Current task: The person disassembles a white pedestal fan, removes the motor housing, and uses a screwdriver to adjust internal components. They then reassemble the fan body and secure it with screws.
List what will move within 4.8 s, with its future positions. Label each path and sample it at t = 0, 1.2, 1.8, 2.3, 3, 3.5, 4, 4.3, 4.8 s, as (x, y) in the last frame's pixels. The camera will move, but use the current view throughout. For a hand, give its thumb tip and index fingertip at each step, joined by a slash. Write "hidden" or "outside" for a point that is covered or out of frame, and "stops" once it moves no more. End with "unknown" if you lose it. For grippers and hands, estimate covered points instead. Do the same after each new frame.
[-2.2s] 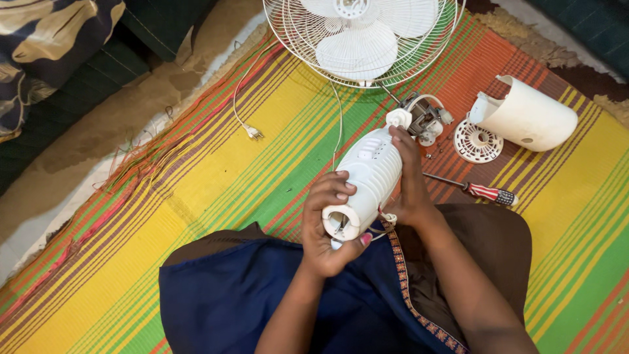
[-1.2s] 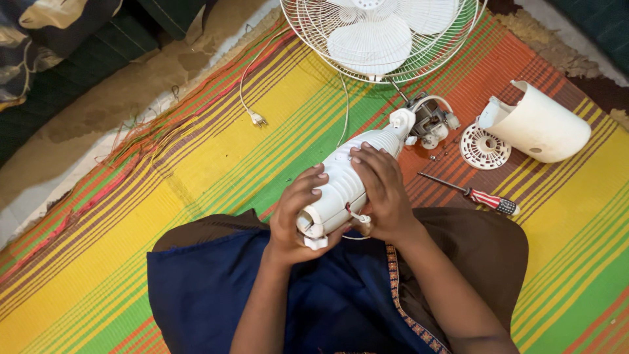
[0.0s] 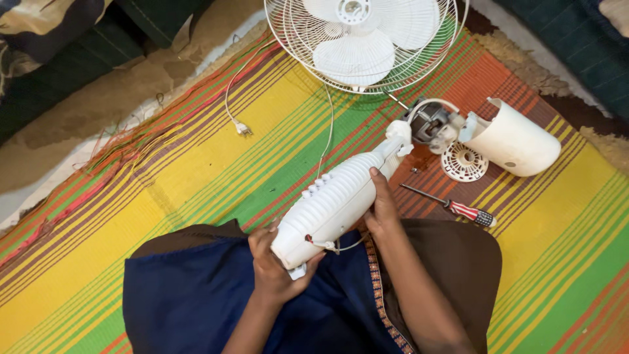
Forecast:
white fan body column: (337, 200) (367, 145) (371, 146) (369, 150) (374, 148) (386, 148) (377, 150) (375, 151) (370, 149)
grey metal fan motor: (433, 125) (460, 62) (451, 57) (433, 42) (436, 29) (471, 26) (456, 50) (452, 58) (447, 58)
left hand: (321, 253)/(276, 228) (340, 189)/(307, 167) (332, 193)/(322, 167) (342, 204)/(328, 180) (345, 209)/(337, 181) (346, 207)/(338, 178) (338, 203)/(336, 177) (336, 203)/(334, 179) (332, 200)/(325, 180)
right hand: (374, 168)/(362, 164) (381, 122)/(387, 121) (372, 131)/(390, 132) (380, 138)/(373, 137) (378, 143)/(382, 133) (392, 152)/(383, 140) (382, 140)/(386, 135) (380, 139)/(383, 137) (377, 131)/(379, 131)

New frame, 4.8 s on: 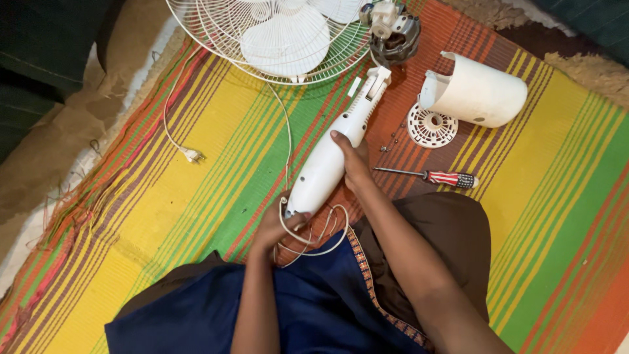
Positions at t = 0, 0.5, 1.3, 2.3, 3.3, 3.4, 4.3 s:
white fan body column: (333, 150) (331, 154) (331, 150) (330, 146) (334, 165) (336, 165) (337, 155)
left hand: (305, 216)/(294, 192) (275, 209)/(257, 188) (315, 213)/(286, 193) (331, 188)/(286, 152) (337, 201)/(297, 175) (339, 202)/(297, 176) (339, 188)/(305, 164)
right hand: (334, 132)/(338, 127) (342, 138)/(340, 130) (343, 135)/(338, 130) (330, 134)/(333, 132) (386, 152)/(387, 147) (386, 150)/(388, 146) (363, 122)/(361, 116)

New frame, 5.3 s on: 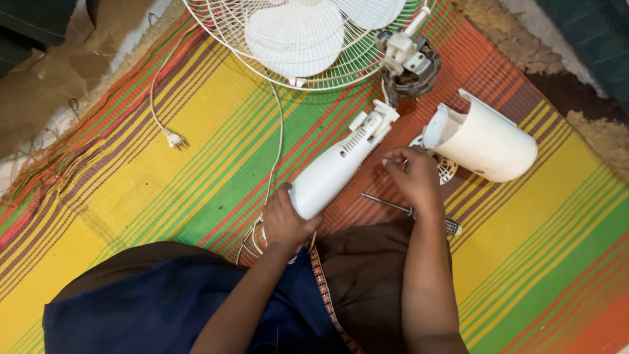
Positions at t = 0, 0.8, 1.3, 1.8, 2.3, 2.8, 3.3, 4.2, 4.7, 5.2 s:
white fan body column: (327, 177) (328, 177) (325, 178) (326, 177) (325, 179) (318, 179) (320, 181) (316, 183) (320, 180) (322, 181)
small dark screw: (220, 206) (220, 206) (220, 206) (220, 206) (220, 206) hidden hidden hidden (347, 188) (332, 200)
right hand: (387, 163)/(389, 158) (379, 173)/(379, 169) (367, 170)/(367, 164) (361, 169)/(362, 163) (358, 163)/(365, 157) (223, 237)/(215, 229) (227, 216)/(223, 213) (331, 197)/(335, 192) (348, 191)/(348, 183) (332, 205)/(337, 198)

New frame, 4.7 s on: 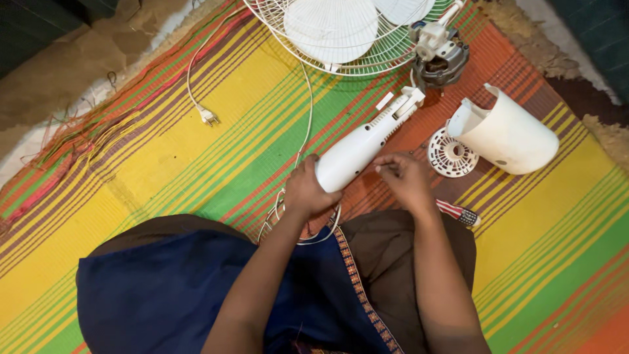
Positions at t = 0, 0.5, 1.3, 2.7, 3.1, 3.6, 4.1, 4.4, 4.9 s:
white fan body column: (351, 156) (353, 156) (353, 157) (355, 157) (357, 159) (355, 170) (350, 163) (348, 161) (347, 154)
small dark screw: (376, 166) (362, 175) (361, 176) hidden hidden hidden hidden hidden hidden
left hand: (337, 194)/(315, 157) (340, 194)/(316, 157) (340, 194)/(317, 158) (344, 194)/(319, 156) (347, 195)/(321, 156) (344, 209)/(319, 165) (330, 210)/(315, 159) (326, 203)/(315, 148) (326, 199)/(310, 136)
right hand: (378, 168)/(378, 161) (362, 179)/(368, 173) (361, 178)/(367, 173) (443, 176)/(451, 173) (428, 192)/(431, 192) (426, 305)/(443, 282) (366, 286)/(387, 271) (325, 276)/(342, 278) (314, 227)/(314, 224)

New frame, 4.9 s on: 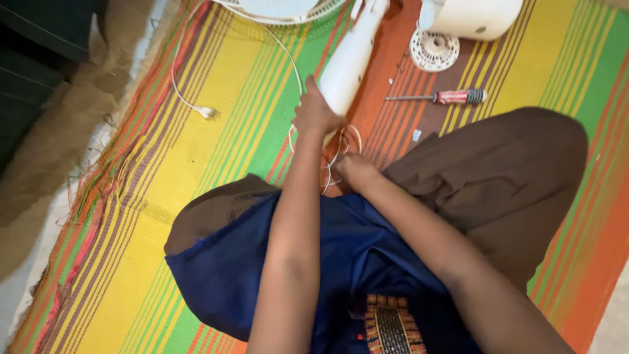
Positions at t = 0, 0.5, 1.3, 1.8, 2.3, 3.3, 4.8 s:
white fan body column: (346, 71) (338, 81) (345, 89) (352, 79) (354, 81) (350, 94) (350, 94)
screwdriver with flag-pattern handle: (444, 97) (444, 97) (444, 97) (444, 97) (444, 97) (452, 93) (423, 93)
left hand: (344, 125)/(306, 76) (342, 127)/(301, 95) (308, 116)/(309, 116) (329, 155)/(317, 149) (335, 152)/(323, 145) (318, 119)/(296, 107) (418, 158)/(391, 137)
right hand: (343, 171)/(341, 170) (350, 155)/(348, 149) (337, 131)/(337, 127) (315, 138)/(313, 135) (316, 142)/(315, 139) (452, 102)/(457, 88) (415, 96)/(426, 71)

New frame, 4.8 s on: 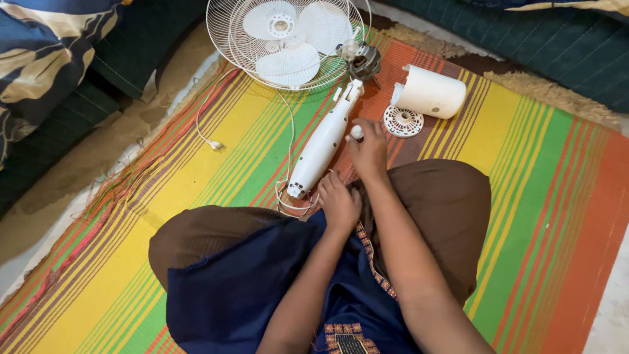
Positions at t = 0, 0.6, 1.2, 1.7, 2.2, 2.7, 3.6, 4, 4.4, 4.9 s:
white fan body column: (322, 145) (321, 137) (322, 137) (319, 145) (318, 140) (318, 139) (319, 131) (317, 126) (309, 89) (315, 110)
screwdriver with flag-pattern handle: (355, 137) (371, 99) (357, 50) (358, 36) (346, 35) (345, 45) (336, 36) (343, 49) (339, 64) (354, 75)
left hand: (356, 190)/(336, 170) (327, 184)/(321, 165) (317, 155)/(291, 122) (312, 155)/(290, 126) (314, 154)/(291, 123) (312, 159)/(291, 126) (315, 154)/(292, 124) (316, 152)/(290, 124) (336, 108)/(319, 82) (356, 81)/(353, 74)
right hand: (350, 139)/(356, 122) (367, 95)/(374, 93) (376, 52)/(385, 43) (382, 50)/(389, 44) (360, 54)/(369, 51) (350, 66)/(355, 63) (334, 65)/(339, 42) (338, 61)/(357, 52) (332, 70)/(356, 71) (350, 102)/(356, 72)

